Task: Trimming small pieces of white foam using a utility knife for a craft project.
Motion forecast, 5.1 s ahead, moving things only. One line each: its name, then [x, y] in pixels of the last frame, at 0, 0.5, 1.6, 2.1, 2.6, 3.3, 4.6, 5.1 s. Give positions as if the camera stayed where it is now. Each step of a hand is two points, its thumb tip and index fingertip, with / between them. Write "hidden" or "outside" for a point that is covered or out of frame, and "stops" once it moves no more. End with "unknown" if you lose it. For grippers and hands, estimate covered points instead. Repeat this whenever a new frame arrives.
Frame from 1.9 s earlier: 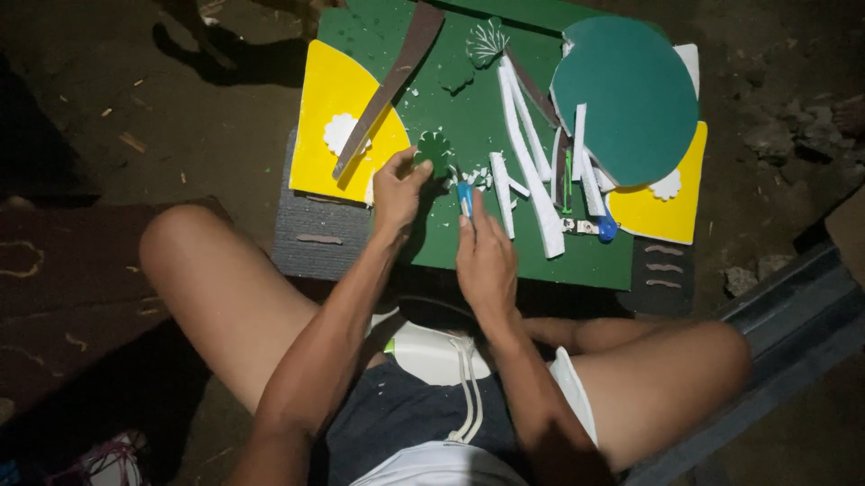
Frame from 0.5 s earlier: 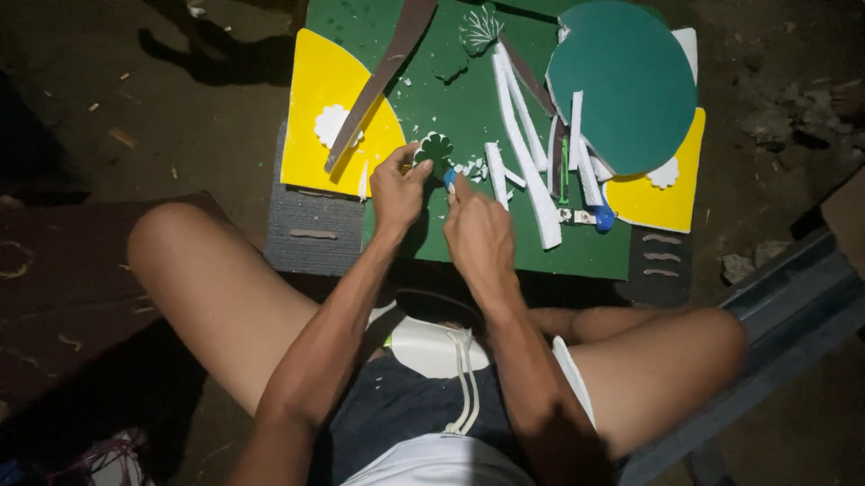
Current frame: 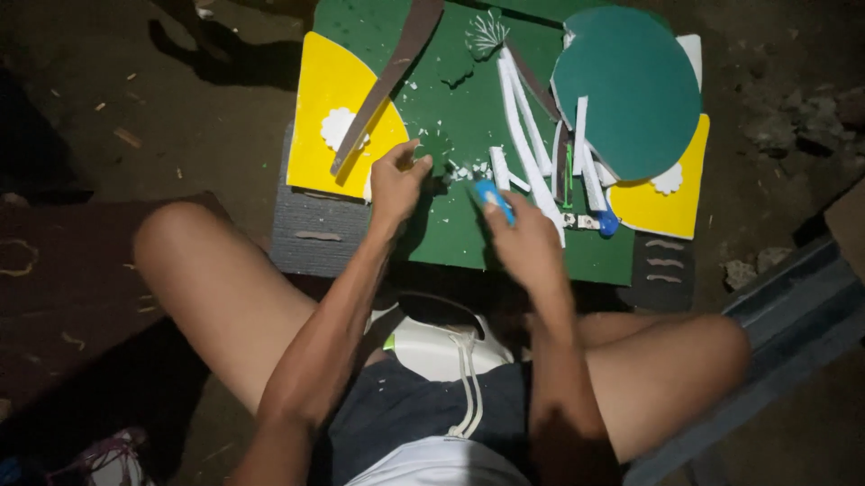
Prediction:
blue utility knife: [495, 201] [486, 170] [460, 196] [452, 194] [450, 195] [450, 190] [447, 199] [445, 190]
right hand: [491, 211]/[500, 198] [478, 174]/[485, 166] [462, 219]/[470, 187] [452, 213]/[460, 185] [450, 212]/[458, 186] [451, 208]/[459, 180] [448, 217]/[454, 192] [446, 210]/[452, 183]

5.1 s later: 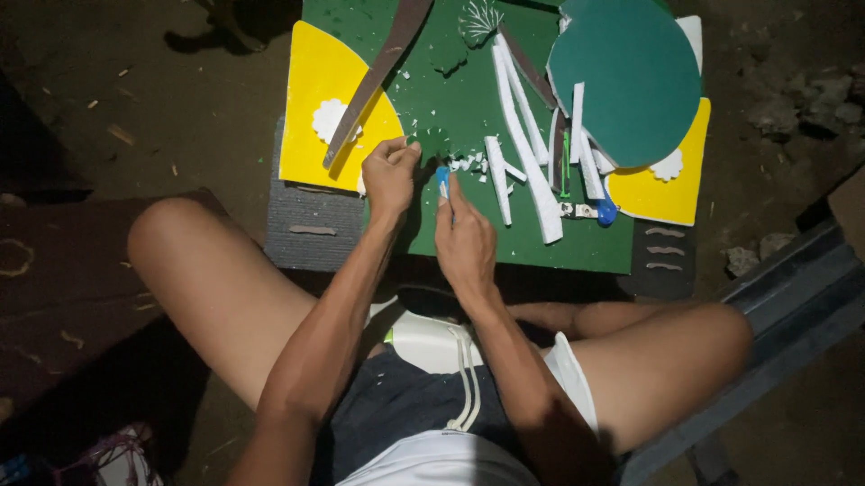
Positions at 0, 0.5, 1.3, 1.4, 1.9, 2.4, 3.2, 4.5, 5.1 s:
blue utility knife: [443, 182] [438, 185] [448, 176] [448, 176] [446, 173] [443, 176] [439, 186] [454, 122] [448, 186]
right hand: [445, 203]/[451, 176] [448, 197]/[454, 170] [452, 194]/[454, 168] [451, 195]/[454, 167] [451, 191]/[454, 166] [446, 197]/[451, 171] [440, 205]/[448, 179] [442, 144]/[458, 128] [449, 202]/[452, 178]

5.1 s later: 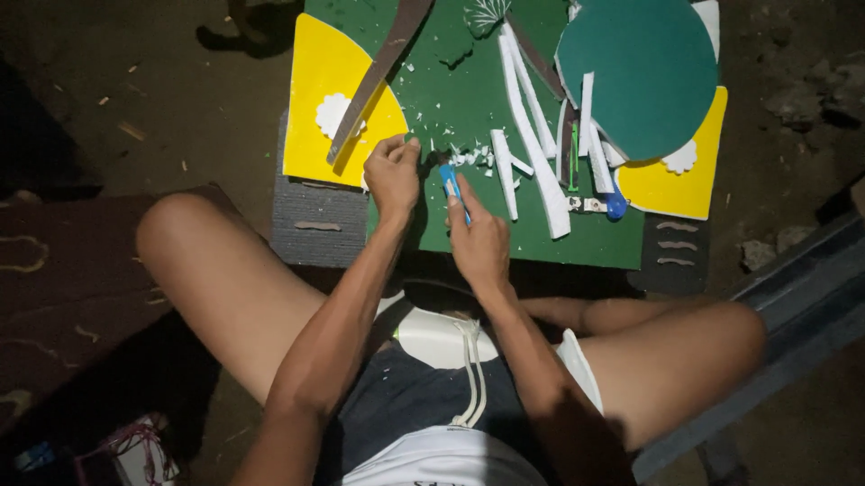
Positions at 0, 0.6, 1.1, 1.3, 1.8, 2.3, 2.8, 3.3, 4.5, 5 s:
blue utility knife: [453, 186] [454, 179] [482, 144] [489, 128] [458, 175] [452, 178] [451, 178] [461, 174] [447, 175] [445, 173]
green scalloped foam cutout: [431, 139] [430, 138] [438, 153] [448, 154] [439, 145] [436, 142] stops
left hand: [412, 145]/[404, 140] [413, 145]/[406, 139] [425, 151]/[417, 143] [426, 156]/[420, 147] [423, 149]/[416, 137] stops
right hand: [453, 203]/[457, 178] [461, 198]/[464, 178] [444, 167]/[481, 149] [470, 142]/[487, 135] [460, 199]/[464, 172] [458, 203]/[460, 171] [456, 202]/[458, 171] [466, 195]/[470, 169] [455, 195]/[458, 171] [454, 198]/[457, 169]

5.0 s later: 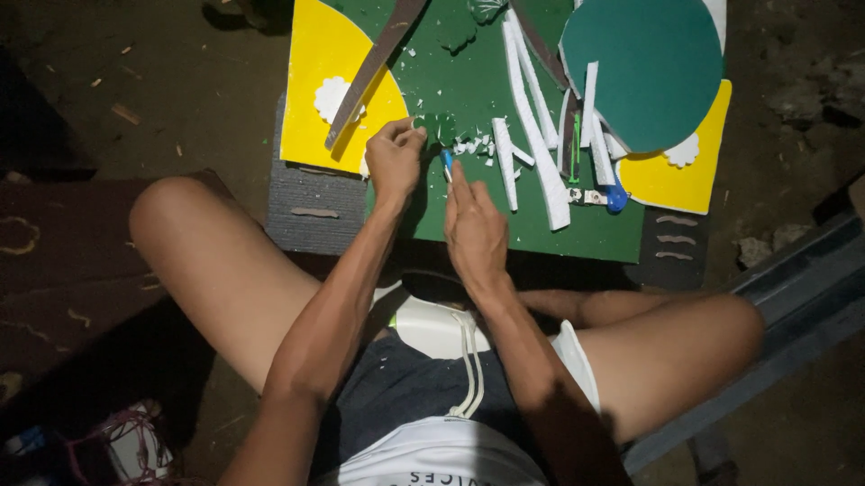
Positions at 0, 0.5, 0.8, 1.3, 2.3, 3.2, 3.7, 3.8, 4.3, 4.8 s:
blue utility knife: [447, 163] [446, 162] [447, 165] [462, 174] [455, 176] [454, 186] [494, 127] [501, 129] [509, 138] [463, 168]
green scalloped foam cutout: [435, 130] [435, 130] [435, 128] [433, 128] [435, 128] [434, 131] [455, 135] [463, 134] [469, 134] [443, 127]
left hand: [420, 134]/[413, 123] [419, 135]/[412, 123] [420, 134]/[410, 123] [416, 131]/[410, 120] [419, 132]/[411, 122] [421, 134]/[413, 122] [450, 140]/[434, 118] [452, 163]/[442, 118] [429, 135]/[424, 111] [425, 133]/[421, 121]
right hand: [456, 188]/[460, 159] [450, 194]/[451, 160] [450, 200]/[450, 164] [467, 204]/[471, 172] [456, 196]/[462, 174] [465, 195]/[465, 187] [472, 147]/[497, 135] [481, 148]/[505, 138] [487, 151]/[512, 145] [468, 199]/[467, 166]

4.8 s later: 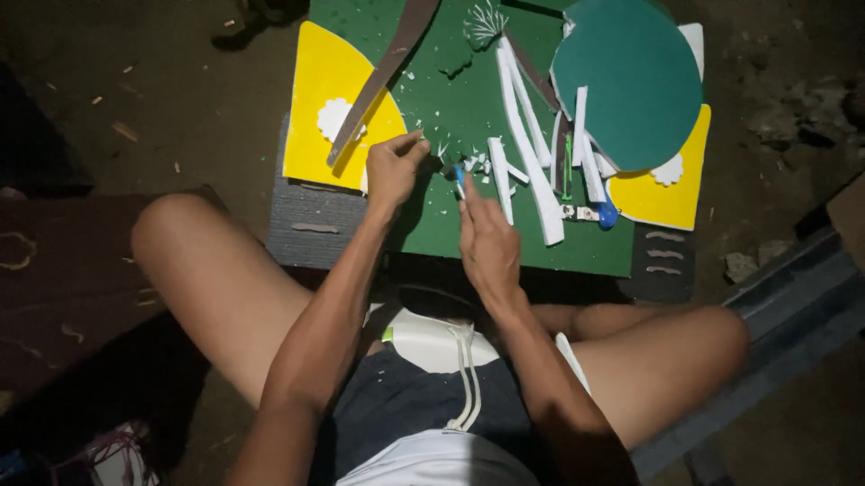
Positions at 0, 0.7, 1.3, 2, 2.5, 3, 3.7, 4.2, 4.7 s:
blue utility knife: [461, 178] [446, 178] [455, 179] [442, 175] [441, 173] [441, 176] [455, 186] stops
right hand: [466, 208]/[465, 177] [454, 209]/[454, 175] [461, 205]/[461, 174] [450, 211]/[451, 172] [449, 210]/[447, 171] [452, 216]/[448, 175] [462, 219]/[462, 184] stops

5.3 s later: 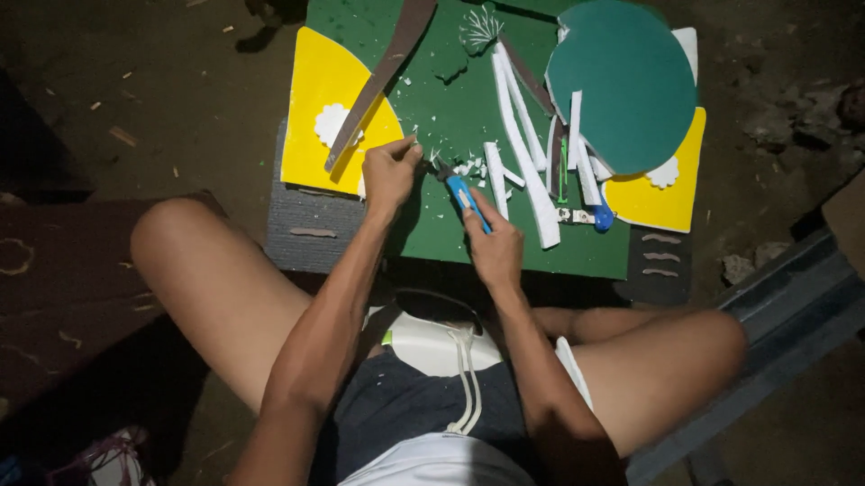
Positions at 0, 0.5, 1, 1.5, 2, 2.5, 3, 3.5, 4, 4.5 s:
blue utility knife: [464, 197] [481, 185] [495, 165] [502, 167] [455, 184] [447, 183] [459, 189] [499, 162] [462, 175] [450, 177]
green scalloped foam cutout: [434, 146] [437, 148] [460, 164] [467, 160] [444, 147] [440, 146] [438, 144] [460, 173] [444, 152] [441, 150]
left hand: [416, 149]/[411, 138] [421, 151]/[414, 137] [452, 172]/[443, 148] [448, 157]/[446, 151] [426, 152]/[421, 145] [424, 152]/[419, 145] [420, 146]/[415, 139] [461, 178]/[452, 154] [434, 154]/[425, 149] [421, 153]/[420, 149]
right hand: [467, 216]/[470, 194] [478, 201]/[484, 188] [477, 182]/[497, 174] [484, 179]/[502, 173] [459, 206]/[461, 175] [452, 207]/[451, 177] [460, 213]/[464, 183] [477, 176]/[508, 164] [463, 194]/[468, 167] [456, 198]/[457, 171]

